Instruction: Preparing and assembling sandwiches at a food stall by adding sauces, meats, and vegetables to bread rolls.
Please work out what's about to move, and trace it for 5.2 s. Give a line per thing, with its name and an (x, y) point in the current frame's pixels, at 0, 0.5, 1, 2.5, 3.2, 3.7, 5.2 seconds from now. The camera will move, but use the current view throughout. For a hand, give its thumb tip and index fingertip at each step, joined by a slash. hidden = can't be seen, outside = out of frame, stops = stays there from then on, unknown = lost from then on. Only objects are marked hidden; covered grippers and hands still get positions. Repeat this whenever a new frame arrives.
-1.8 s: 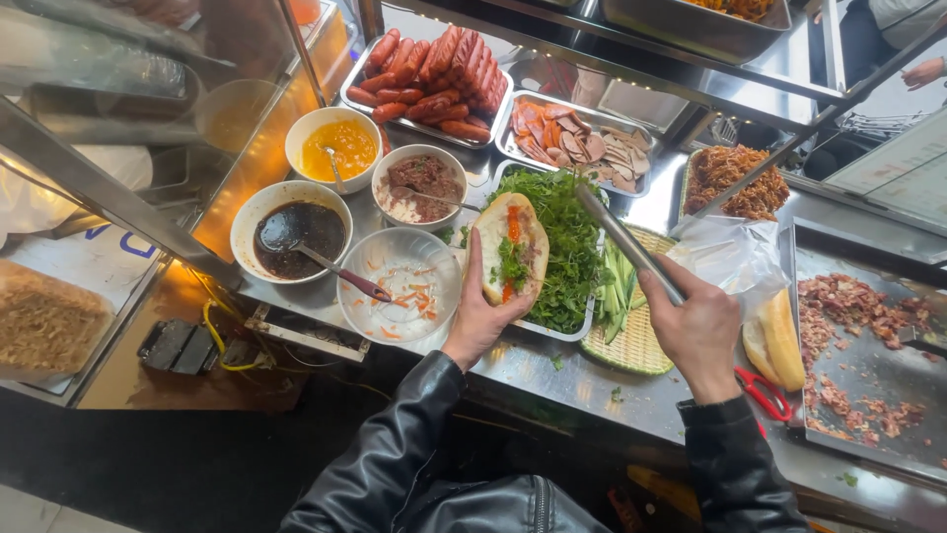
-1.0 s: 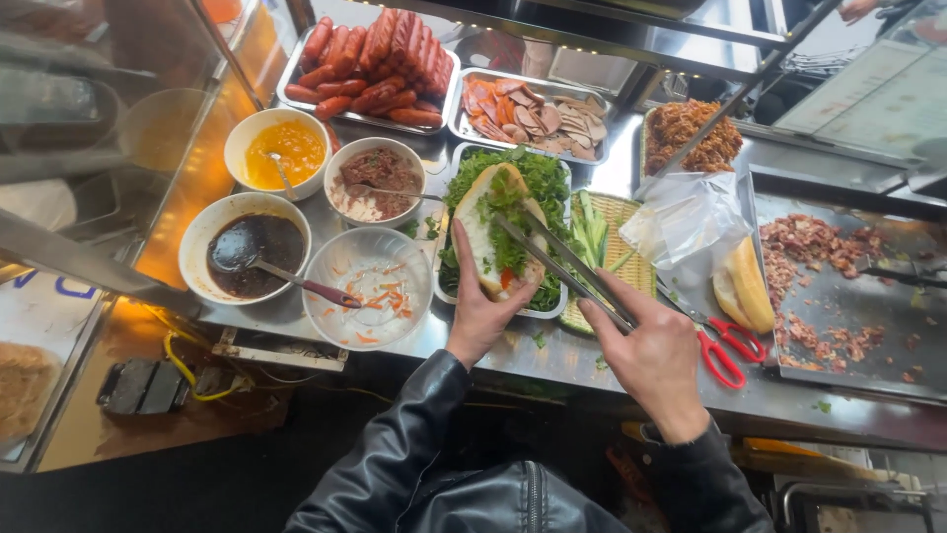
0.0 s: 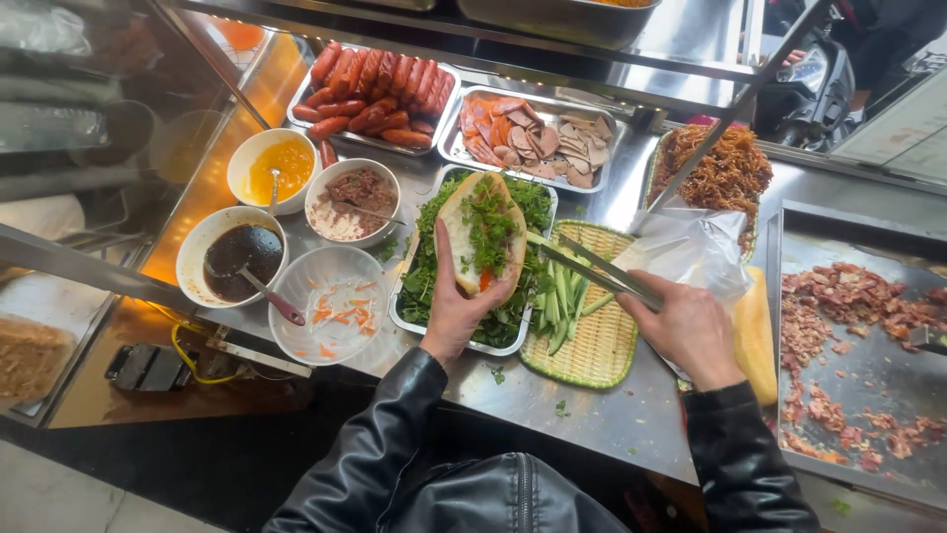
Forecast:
filled bread roll: (482, 234) (468, 237) (441, 192) (437, 177) (419, 184) (398, 188) (273, 175)
metal tongs: (595, 268) (631, 272) (590, 163) (574, 165) (539, 152) (528, 148) (455, 134)
cucumber strip: hidden hidden (450, 191) (449, 191) (433, 202) (416, 203) hidden
bunch of green herbs: (488, 227) (473, 230) (437, 193) (434, 182) (413, 188) (396, 197) hidden
pale pork roll slice: hidden hidden hidden (488, 143) (426, 175) (404, 177) (277, 146)
left hand: (508, 287)/(430, 218) (496, 286)/(421, 224) (475, 234)/(395, 183) (452, 218)/(402, 162) (443, 228)/(378, 176) (434, 227)/(358, 180) (269, 225)/(215, 168)
right hand: (620, 299)/(630, 277) (663, 293)/(662, 275) (594, 192)/(614, 181) (592, 186)/(602, 170) (546, 171)/(558, 160) (531, 170)/(541, 160) (464, 154)/(472, 138)

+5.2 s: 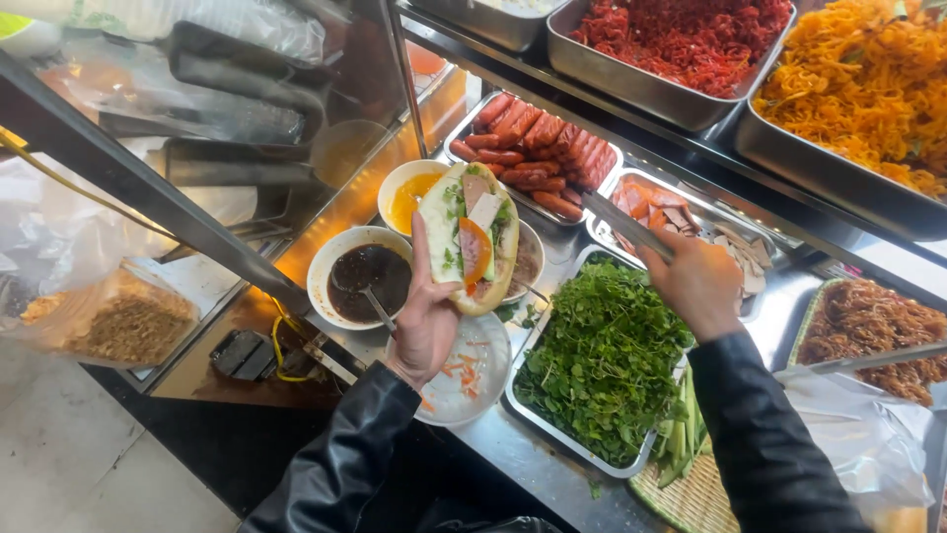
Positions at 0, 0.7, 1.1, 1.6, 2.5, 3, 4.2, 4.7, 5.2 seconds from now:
filled bread roll: (469, 238) (476, 200) (463, 211) (466, 207) (451, 208) (456, 206) (448, 204) (401, 209) (402, 205)
metal tongs: (630, 228) (638, 220) (609, 204) (579, 205) (681, 261) (608, 200) (551, 196) (536, 133) (547, 188)
pale pork roll slice: (484, 212) (494, 178) (480, 189) hidden hidden hidden hidden hidden hidden
orange-edged pork slice: (473, 253) (482, 210) (468, 222) (469, 229) (456, 228) (460, 226) (452, 221) (408, 227) (408, 223)
pink sausage slice: hidden hidden hidden (474, 179) (459, 181) (464, 177) (457, 173) (409, 177) (409, 174)
left hand: (455, 291)/(412, 212) (475, 233)/(439, 172) (452, 239)/(418, 184) (434, 240)/(424, 185) (413, 236)/(413, 186) (418, 239)/(416, 181) (408, 233)/(409, 180) (361, 239)/(361, 188) (361, 238)/(364, 185)
right hand: (636, 253)/(645, 236) (633, 244)/(659, 229) (616, 217)/(621, 209) (597, 243)/(610, 217) (690, 278)/(711, 279) (616, 207)/(624, 202) (565, 208)/(568, 190) (539, 157)/(553, 139) (559, 203)/(565, 198)

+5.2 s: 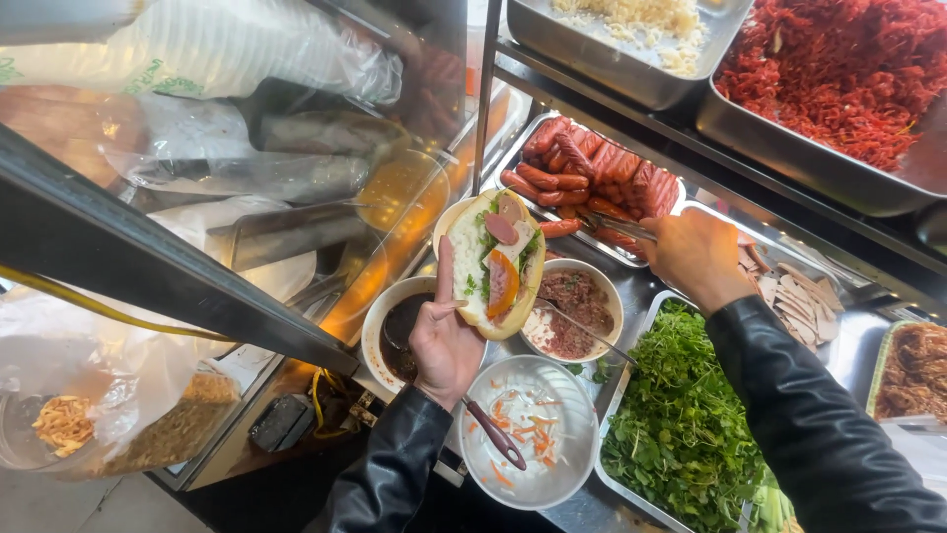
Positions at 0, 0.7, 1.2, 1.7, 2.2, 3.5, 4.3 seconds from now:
filled bread roll: (493, 264) (486, 256) (502, 246) (502, 252) (510, 255) outside outside
metal tongs: (621, 225) (637, 234) (648, 230) (675, 238) (678, 239) outside outside
orange-edged pork slice: (500, 284) (494, 274) (511, 268) (511, 272) (517, 275) outside outside
pink sausage slice: (500, 228) (494, 222) (514, 213) (517, 220) (525, 223) outside outside
left hand: (452, 306)/(441, 237) (447, 288)/(441, 230) (460, 280)/(454, 221) (459, 284)/(455, 224) (464, 287)/(462, 226) outside outside
right hand: (638, 243)/(641, 236) (653, 248)/(653, 237) (672, 271)/(678, 233) (677, 257)/(685, 240) (698, 255)/(691, 241) outside outside

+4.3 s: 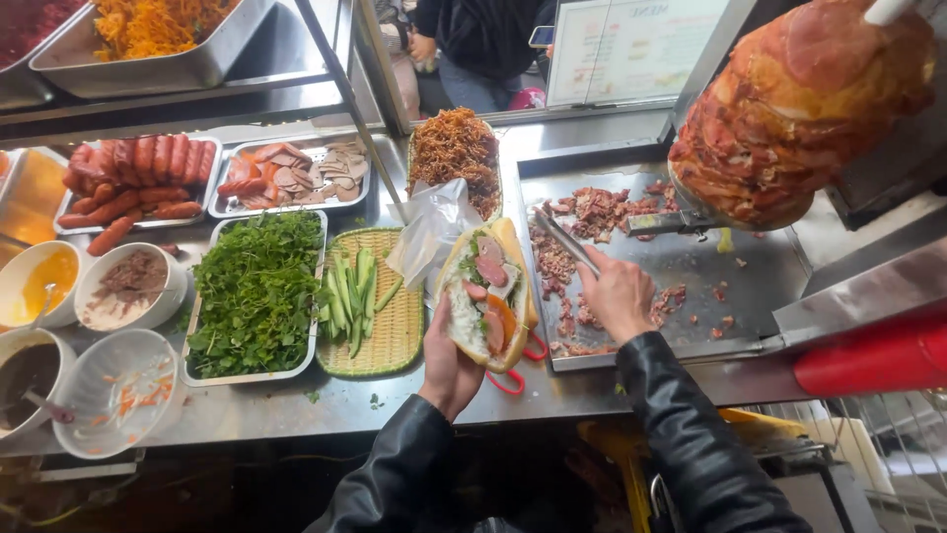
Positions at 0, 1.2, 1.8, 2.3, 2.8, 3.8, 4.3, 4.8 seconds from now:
filled bread roll: (487, 295) (475, 296) (463, 314) (437, 306) (310, 315) outside outside outside
metal tongs: (568, 243) (565, 318) (533, 345) (515, 372) (426, 331) (106, 410) (114, 393) (52, 366)
orange-edged pork slice: (499, 321) (490, 325) (472, 349) (453, 343) (343, 340) outside outside outside
left hand: (436, 288)/(479, 292) (439, 285)/(472, 299) (420, 305)/(462, 291) (399, 303)/(439, 286) (258, 332)/(307, 288) outside outside outside
right hand: (576, 268)/(583, 251) (576, 363)/(596, 323) (542, 395)/(566, 351) (530, 438)/(553, 379) (457, 370)/(459, 317) (111, 411)/(122, 393) (133, 393)/(125, 366) (74, 384)/(83, 349)

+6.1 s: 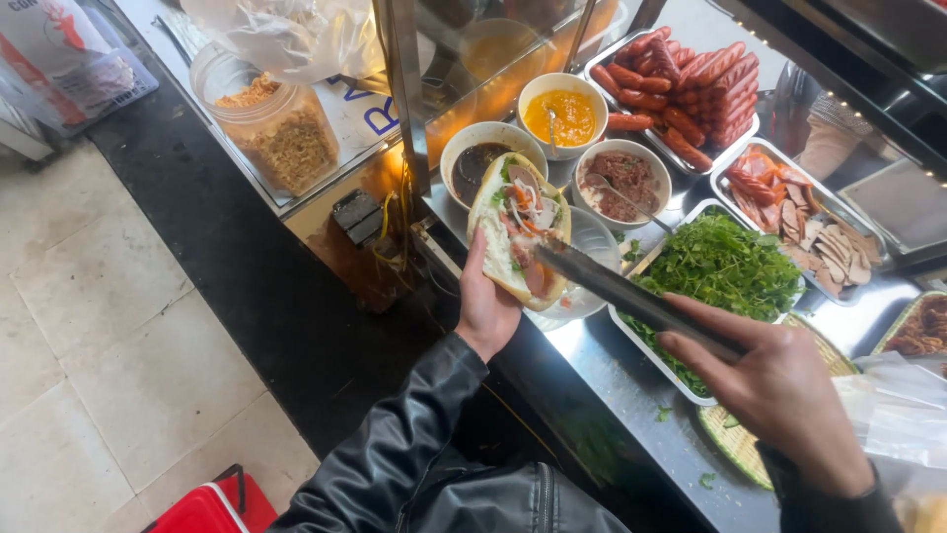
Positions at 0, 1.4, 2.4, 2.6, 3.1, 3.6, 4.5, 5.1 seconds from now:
filled bread roll: (519, 230) (611, 1) (589, 139) (589, 162) (561, 192) (517, 176) (422, 224) (483, 150)
metal tongs: (636, 299) outside (698, 220) (700, 223) (652, 259) (712, 324) (699, 350) (699, 350)
sauce ladle with dark red handle: (523, 227) (523, 227) (523, 227) (523, 227) hidden hidden (536, 171) (604, 172)
left hand: (478, 229)/(511, 202) outside (567, 135)/(589, 129) (560, 164)/(586, 153) (566, 231)/(565, 180) (480, 168)/(511, 155) (386, 268)/(413, 214) (456, 176)/(481, 144)
right hand: (667, 352)/(663, 305) outside (710, 255)/(738, 205) (720, 263)/(740, 220) (671, 313)/(690, 261) (701, 358)/(734, 344) (577, 189)/(578, 181) (682, 199)/(681, 192)

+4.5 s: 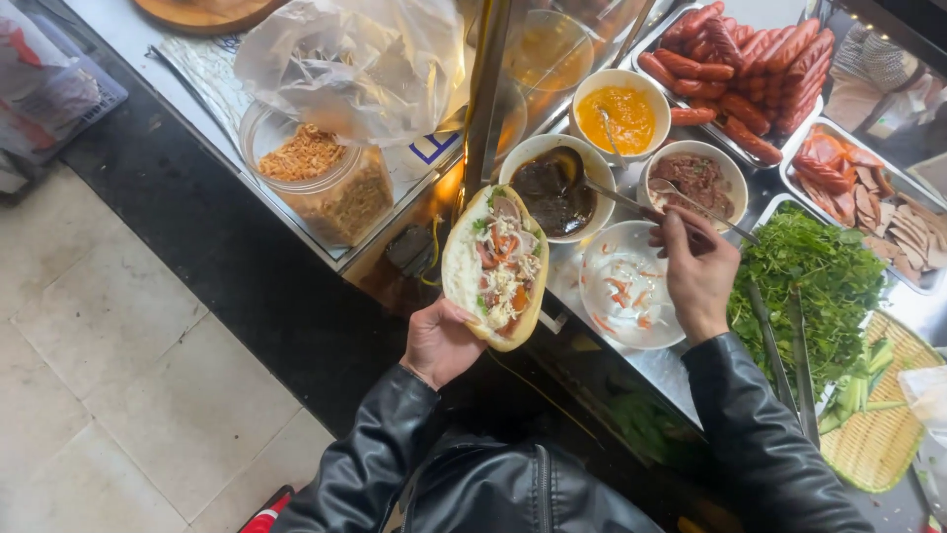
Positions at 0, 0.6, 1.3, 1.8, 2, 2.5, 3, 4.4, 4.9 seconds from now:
filled bread roll: (496, 266) (564, 185) (563, 221) (510, 275) (593, 316) outside outside hidden hidden
sauce ladle with dark red handle: (621, 200) (738, 214) (711, 186) (610, 226) hidden hidden hidden hidden hidden
left hand: (467, 323)/(481, 254) (540, 220)/(556, 174) (513, 258)/(553, 214) (460, 256)/(515, 253) (573, 318)/(600, 301) outside outside outside outside
right hand: (670, 218)/(669, 206) (843, 252)/(830, 237) (822, 244)/(793, 230) (606, 268)/(617, 249) (657, 337)/(645, 312) outside outside outside outside

